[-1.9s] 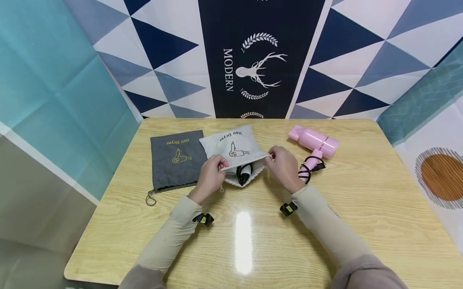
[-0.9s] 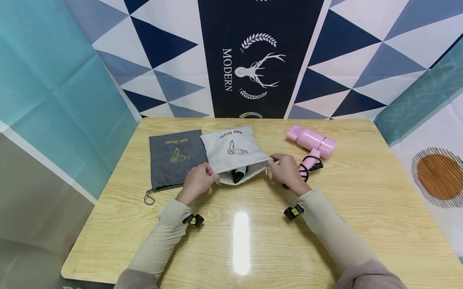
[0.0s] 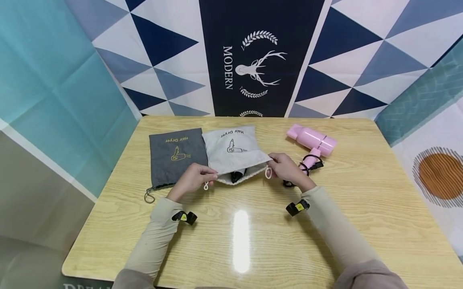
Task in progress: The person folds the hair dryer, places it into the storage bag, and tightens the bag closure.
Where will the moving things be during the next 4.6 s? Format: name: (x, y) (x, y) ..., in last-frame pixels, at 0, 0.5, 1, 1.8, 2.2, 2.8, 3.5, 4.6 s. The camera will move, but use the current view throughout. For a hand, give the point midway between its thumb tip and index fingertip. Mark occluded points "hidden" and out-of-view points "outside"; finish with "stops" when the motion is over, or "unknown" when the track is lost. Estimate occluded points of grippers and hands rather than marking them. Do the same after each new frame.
light gray drawstring bag: (234, 153) (235, 154) (234, 153) (233, 146) (233, 145) (234, 143) (235, 141) (263, 163)
left hand: (226, 177) (219, 184) (214, 181) (193, 159) (190, 151) (189, 144) (189, 135) (203, 144)
right hand: (274, 162) (274, 170) (282, 175) (298, 160) (308, 158) (305, 145) (313, 138) (313, 168)

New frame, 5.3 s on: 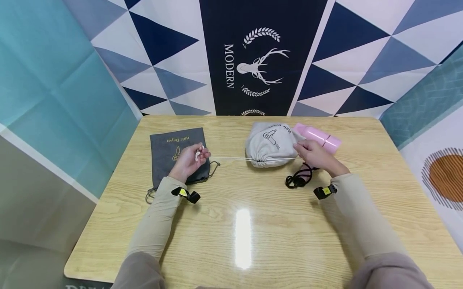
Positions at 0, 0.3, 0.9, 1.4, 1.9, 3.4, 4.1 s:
light gray drawstring bag: (272, 144) (270, 142) (262, 150) (258, 149) (258, 143) (259, 140) (259, 139)
left hand: (209, 146) (207, 145) (206, 158) (206, 163) (204, 150) (243, 155) (249, 160)
right hand: (305, 151) (302, 146) (299, 151) (297, 147) (304, 149) (283, 159) (275, 163)

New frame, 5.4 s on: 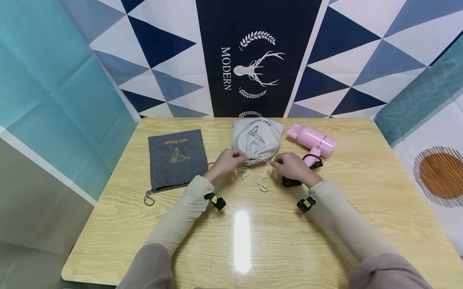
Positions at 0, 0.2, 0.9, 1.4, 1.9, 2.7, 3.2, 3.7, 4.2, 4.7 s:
pink hair dryer with black cord: (315, 144) (315, 144) (315, 144) (315, 144) (313, 144) (311, 150) (309, 150) (304, 150) (299, 150) (294, 146)
left hand: (254, 159) (260, 155) (282, 147) (292, 144) (293, 144) (301, 145) (304, 144) (303, 146) (297, 148) (293, 145)
right hand: (281, 166) (290, 161) (323, 157) (319, 162) (314, 159) (318, 168) (319, 169) (317, 168) (312, 167) (312, 160)

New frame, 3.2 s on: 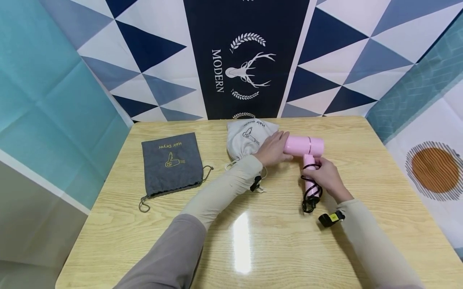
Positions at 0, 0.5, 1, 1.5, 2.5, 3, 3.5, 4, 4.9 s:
pink hair dryer with black cord: (303, 150) (298, 150) (292, 150) (288, 146) (266, 131) (251, 129) (242, 131) (235, 138) (232, 145)
left hand: (298, 144) (297, 146) (291, 148) (287, 145) (266, 132) (253, 130) (244, 133) (237, 140) (234, 149)
right hand: (313, 168) (311, 167) (306, 167) (306, 160) (290, 155) (279, 153) (271, 154) (266, 159) (263, 167)

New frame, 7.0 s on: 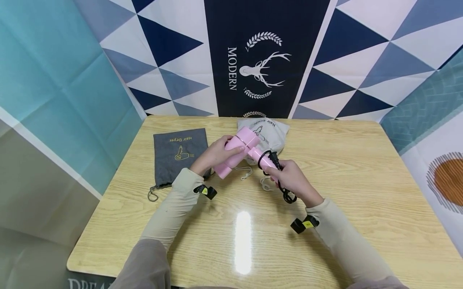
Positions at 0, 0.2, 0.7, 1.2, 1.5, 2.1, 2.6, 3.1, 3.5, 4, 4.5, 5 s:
pink hair dryer with black cord: (242, 149) (242, 149) (240, 153) (241, 154) (241, 153) (241, 152) (245, 151) (246, 153) (247, 154) (246, 154) (248, 155) (253, 157)
left hand: (246, 142) (247, 143) (248, 151) (250, 152) (250, 149) (249, 147) (251, 141) (253, 145) (253, 145) (252, 145) (254, 146) (258, 147)
right hand: (275, 173) (276, 173) (275, 175) (277, 174) (276, 172) (273, 169) (270, 159) (272, 162) (272, 162) (271, 163) (272, 163) (272, 159)

